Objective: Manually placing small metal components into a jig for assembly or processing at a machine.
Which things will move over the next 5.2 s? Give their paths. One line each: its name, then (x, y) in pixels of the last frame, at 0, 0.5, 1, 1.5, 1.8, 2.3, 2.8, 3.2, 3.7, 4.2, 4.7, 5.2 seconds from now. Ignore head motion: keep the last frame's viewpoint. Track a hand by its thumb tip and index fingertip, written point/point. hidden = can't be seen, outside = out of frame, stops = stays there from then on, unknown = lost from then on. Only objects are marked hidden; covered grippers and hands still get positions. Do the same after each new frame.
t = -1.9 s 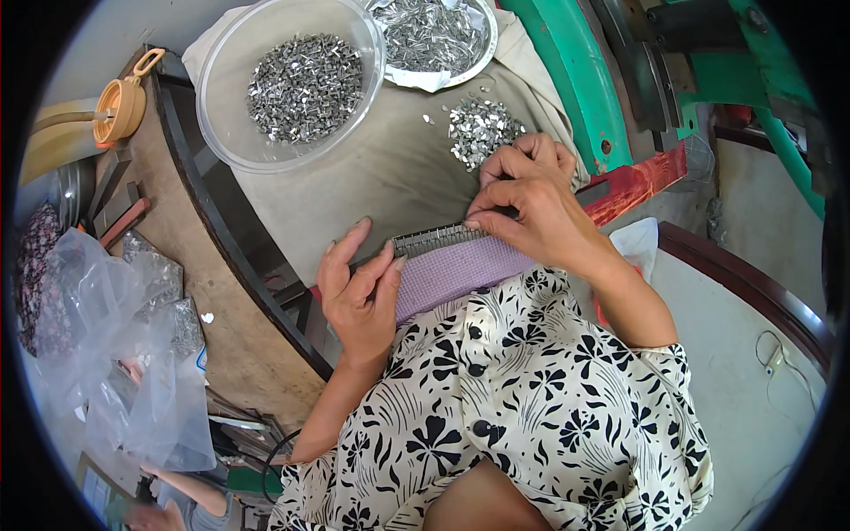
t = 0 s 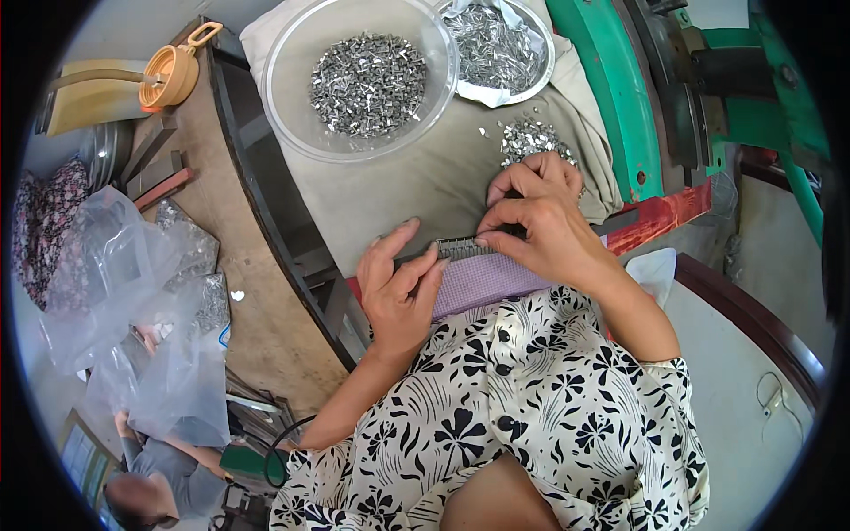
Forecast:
left hand: (440, 270)/(433, 252) (431, 249)/(421, 248) (428, 244)/(417, 243) (486, 123)/(478, 110) (502, 71)/(499, 73) (416, 226)/(417, 208) (430, 275)/(416, 248) (440, 273)/(427, 251) (445, 275)/(430, 250) (446, 274)/(433, 252) (444, 276)/(435, 257) unknown
right hand: (487, 244)/(491, 232) (531, 226)/(528, 215) (551, 245)/(552, 230) (522, 266)/(512, 257) (556, 263)/(558, 248) (613, 249)/(624, 219) (619, 245)/(624, 222) (616, 244)/(626, 222) (535, 266)/(530, 251) (528, 256)/(526, 245) (600, 250)/(609, 240) (617, 242)/(626, 220)

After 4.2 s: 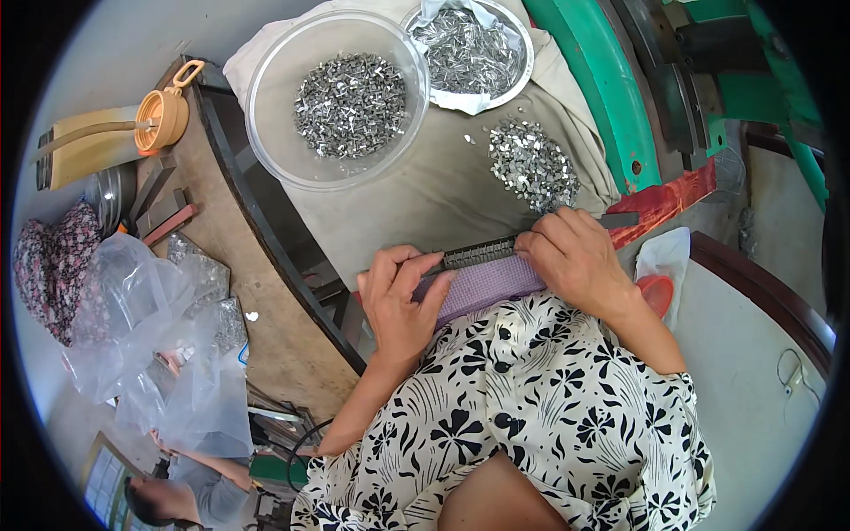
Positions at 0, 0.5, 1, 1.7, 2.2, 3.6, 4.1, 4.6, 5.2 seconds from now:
flat dark metal bar: (616, 220) (612, 221) (610, 220) (609, 224) (619, 234) (553, 218) (542, 210) (537, 206) (537, 206)
right hand: (528, 256)/(524, 245) (603, 241)/(611, 231) (621, 231)/(628, 208) (619, 239)/(626, 218) (621, 249)/(632, 229) (576, 235)/(585, 212) (565, 226)/(571, 203) (539, 264)/(538, 249) (533, 267)/(527, 254)

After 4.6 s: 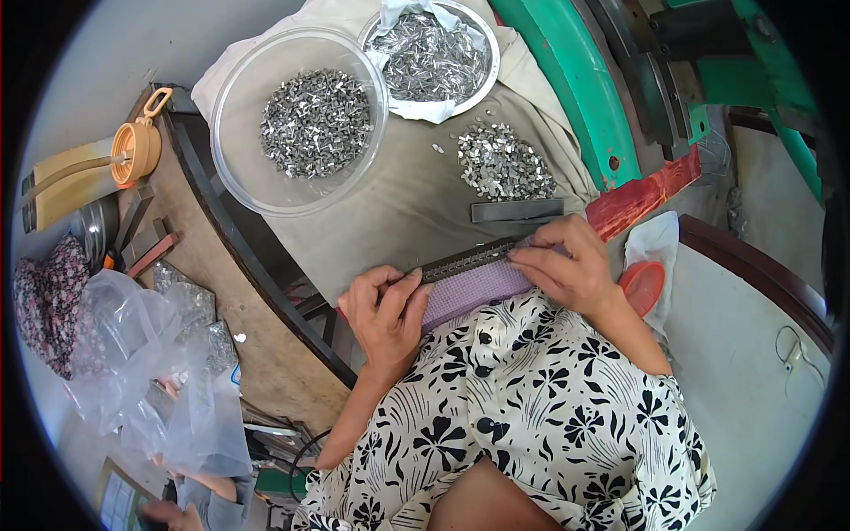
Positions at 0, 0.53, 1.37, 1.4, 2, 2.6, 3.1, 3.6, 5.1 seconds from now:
right hand: (519, 266)/(517, 252) (513, 270)/(506, 258) (509, 259)/(501, 246) (511, 260)/(503, 248) (509, 254)/(506, 244) (506, 263)/(504, 253) (511, 260)/(506, 250) (513, 265)/(502, 253) (547, 239)/(549, 216)

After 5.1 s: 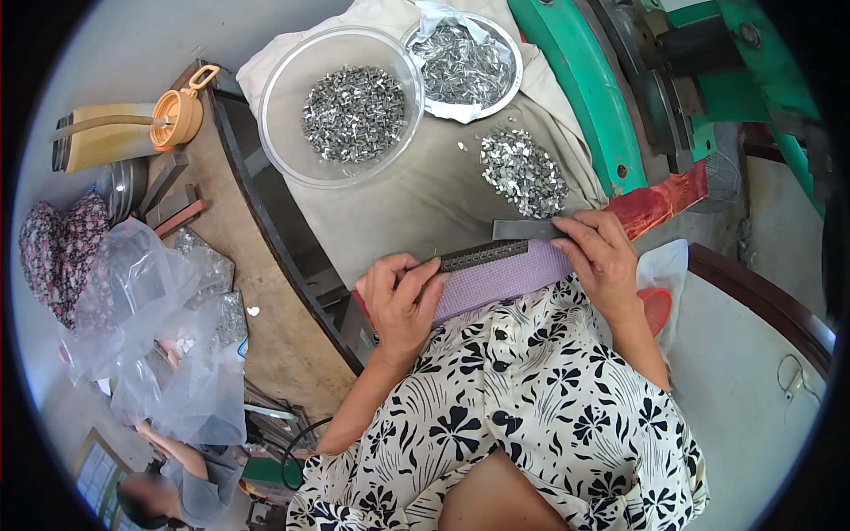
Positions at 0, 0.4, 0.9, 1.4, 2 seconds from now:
flat dark metal bar: (534, 230) (507, 246) (473, 255) (481, 253) (483, 262)
right hand: (558, 243)/(560, 221) (534, 258)/(533, 235) (515, 266)/(502, 242) (517, 262)/(520, 230) (520, 271)/(520, 249)

